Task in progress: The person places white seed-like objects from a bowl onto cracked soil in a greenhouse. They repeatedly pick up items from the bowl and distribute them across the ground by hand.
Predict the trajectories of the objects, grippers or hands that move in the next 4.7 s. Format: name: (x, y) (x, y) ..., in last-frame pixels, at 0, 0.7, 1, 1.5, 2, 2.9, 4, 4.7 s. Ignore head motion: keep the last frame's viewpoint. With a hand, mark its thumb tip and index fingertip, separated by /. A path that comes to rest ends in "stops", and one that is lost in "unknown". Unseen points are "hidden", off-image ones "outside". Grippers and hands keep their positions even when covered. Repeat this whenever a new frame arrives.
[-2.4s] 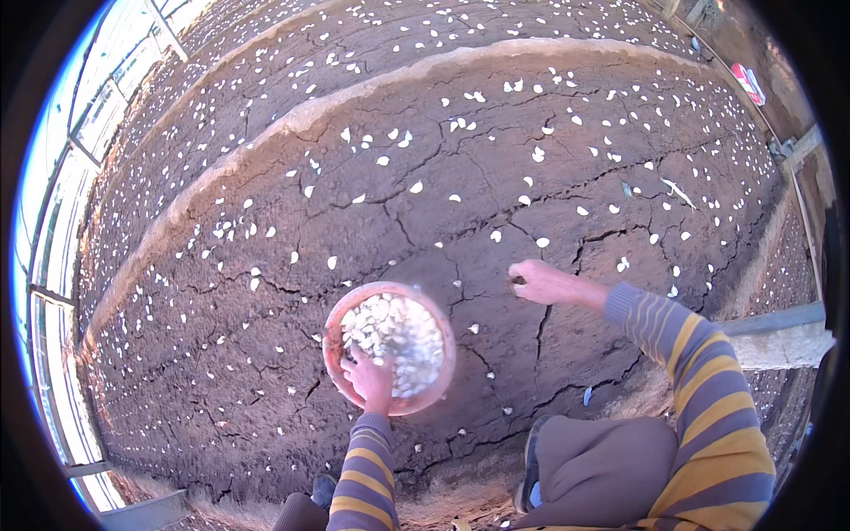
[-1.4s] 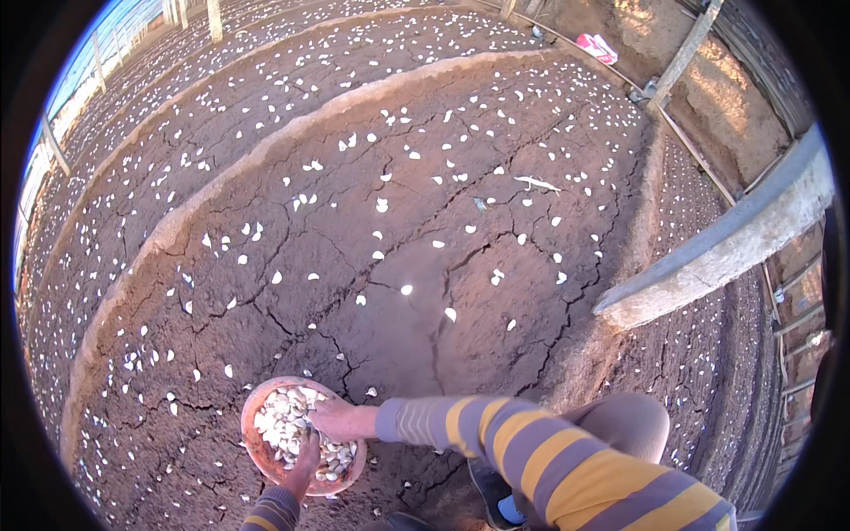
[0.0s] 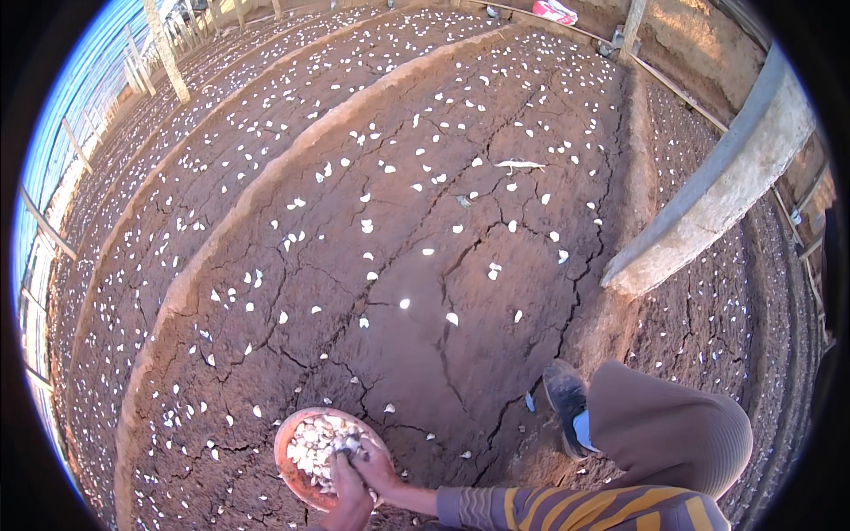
small bunch of garlic cloves: (352, 446) (556, 235) (478, 356) (587, 124) hidden hidden hidden hidden
left hand: (341, 453)/(349, 443) (462, 394)/(460, 384) (353, 453)/(335, 445) (377, 459)/(347, 448) (381, 457)/(364, 451) (383, 455)/(371, 457) (377, 455)/(371, 459) (375, 452)/(372, 457)
right hand: (350, 453)/(352, 446) (567, 221)/(555, 220) (474, 340)/(466, 348) (577, 155)/(572, 159) (383, 417)/(383, 411) (417, 302)/(414, 294) (360, 332)/(359, 323) (387, 337)/(379, 332)

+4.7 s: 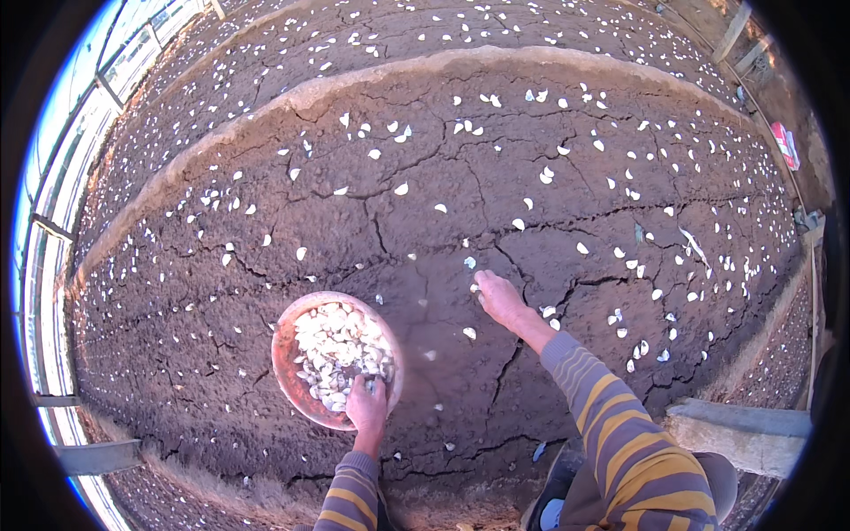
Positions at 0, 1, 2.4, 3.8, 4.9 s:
handful of garlic cloves: hidden hidden (344, 371) (449, 398) (451, 405)
left hand: (378, 380)/(370, 380) (376, 382)/(367, 381) (347, 357)/(356, 355) (443, 385)/(449, 379) (448, 386)/(454, 386)
right hand: (483, 293)/(480, 283) (527, 232)/(527, 228) (493, 332)/(495, 324) (499, 392)/(499, 387) (509, 446)/(506, 440)

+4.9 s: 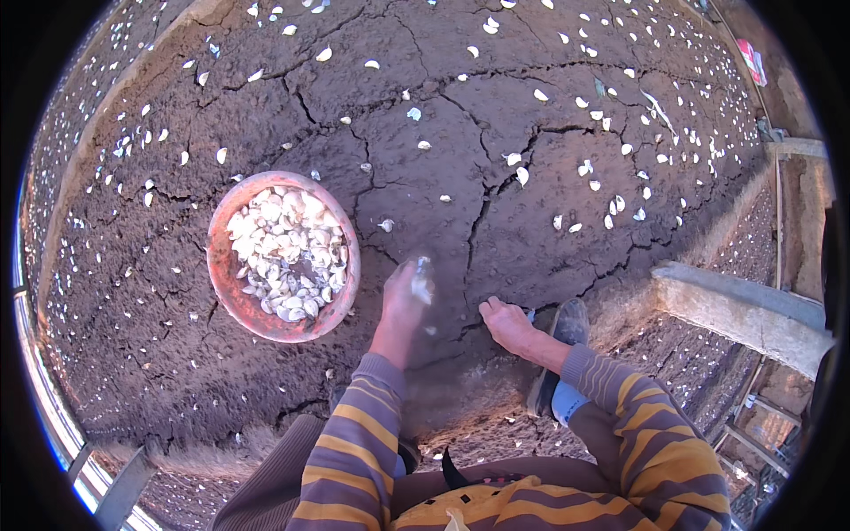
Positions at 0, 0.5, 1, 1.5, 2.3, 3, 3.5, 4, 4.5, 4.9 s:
handful of garlic cloves: (421, 283) (444, 303) (429, 286) (430, 287) (432, 289) (428, 288) (436, 277) (440, 263) (436, 273) (434, 274)
left hand: (413, 261)/(420, 259) (443, 272)/(446, 275) (429, 269)/(435, 278) (448, 324)/(437, 311) (426, 274)/(432, 270) (421, 272)/(430, 268) (430, 267)/(434, 260) (435, 245)/(436, 239) (422, 254)/(433, 248) (423, 257)/(435, 250)
right hand: (494, 320)/(490, 313) (460, 285)/(459, 271) (494, 266)/(498, 254) (474, 266)/(477, 252) (471, 260)/(470, 255) (474, 264)/(472, 257) (452, 259)/(456, 254) (476, 199)/(479, 193) (486, 126)/(488, 120) (504, 137)/(504, 131)

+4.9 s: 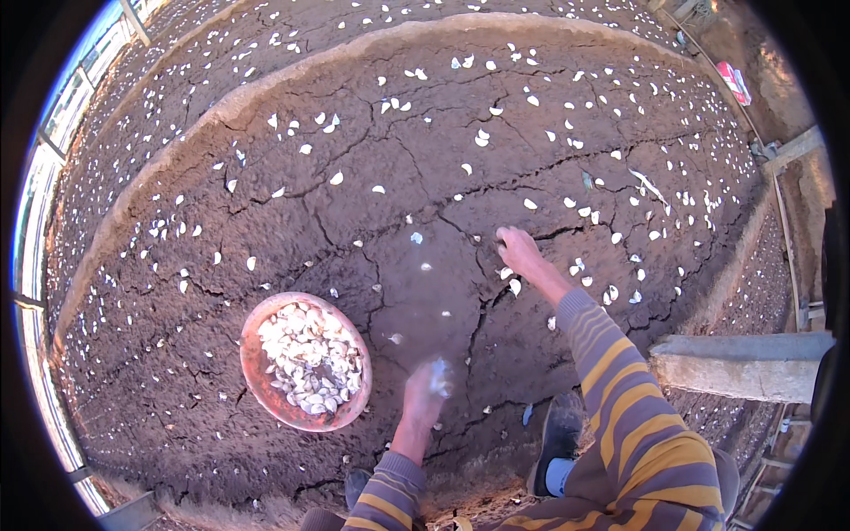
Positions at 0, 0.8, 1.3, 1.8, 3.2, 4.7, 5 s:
left hand: (429, 364)/(439, 358) (427, 369)/(440, 363) (424, 367)/(436, 367) (431, 370)/(443, 372) (442, 367)/(456, 369) stops
right hand: (499, 250)/(500, 243) (508, 288)/(508, 279) (524, 284)/(529, 277) (535, 300)/(536, 301) (536, 379)/(534, 376) (517, 340)/(520, 334) (521, 336)/(527, 330)

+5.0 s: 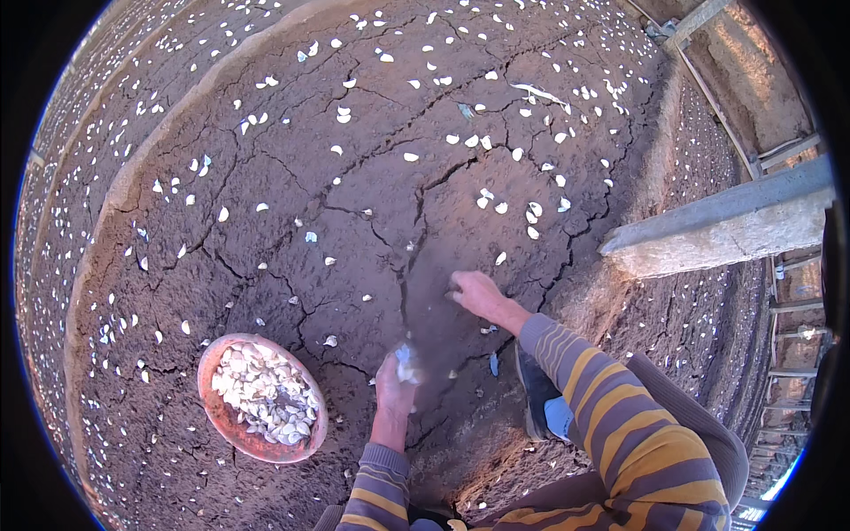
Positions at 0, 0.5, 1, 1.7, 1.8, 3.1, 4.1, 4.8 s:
handful of garlic cloves: (405, 364) (410, 363) (413, 363) (424, 342) (424, 340) (448, 360) (443, 372) (450, 387)
left hand: (393, 351)/(404, 349) (394, 351)/(407, 349) (401, 350)/(412, 347) (411, 333)/(422, 323) (414, 332)/(425, 322) (436, 348)/(441, 337) (430, 363)/(434, 349) (436, 378)/(437, 364)
right hand: (458, 289)/(462, 281) (516, 263)/(515, 255) (535, 293)/(533, 291) (588, 217)/(588, 217) (588, 225)/(588, 225) (489, 270)/(490, 264) (462, 223)/(461, 219) (415, 161)/(409, 157)

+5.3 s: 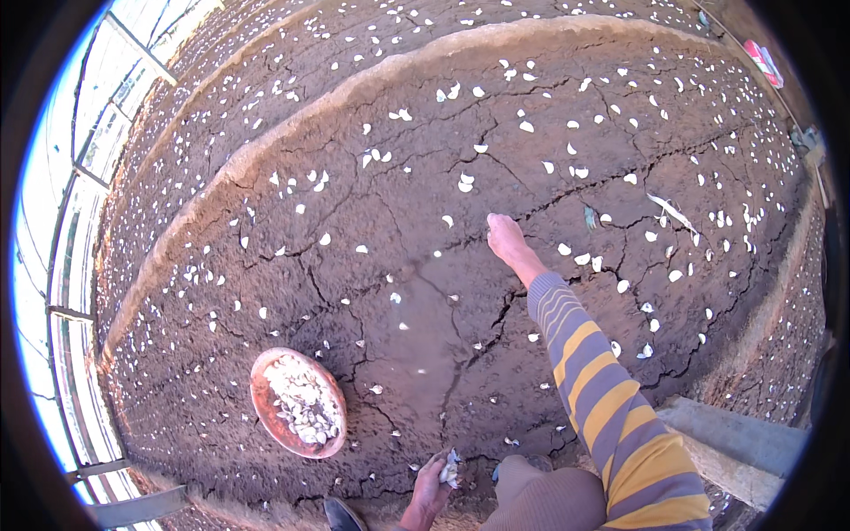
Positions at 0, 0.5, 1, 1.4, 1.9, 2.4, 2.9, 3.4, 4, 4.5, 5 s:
handful of garlic cloves: (450, 470) (455, 448) (475, 418) (453, 429) (455, 430) (458, 432) (458, 437) (458, 440) (463, 445) stops
left hand: (442, 460)/(450, 450) (441, 438)/(454, 428) (466, 401)/(473, 392) (442, 414)/(455, 407) (444, 418)/(456, 409) (451, 418)/(461, 410) (454, 420)/(462, 417) (450, 426)/(461, 420) (457, 430)/(468, 424) (457, 430)/(468, 424) (464, 427)/(473, 422)
right hand: (492, 230)/(491, 225) (507, 300)/(510, 293) (496, 393)/(492, 386) (500, 387)/(500, 379) (519, 288)/(519, 279) (526, 271)/(524, 266) (549, 223)/(551, 216) (531, 209)/(530, 205) (576, 267)/(580, 256) (566, 252)/(572, 246) (562, 259)/(562, 251)

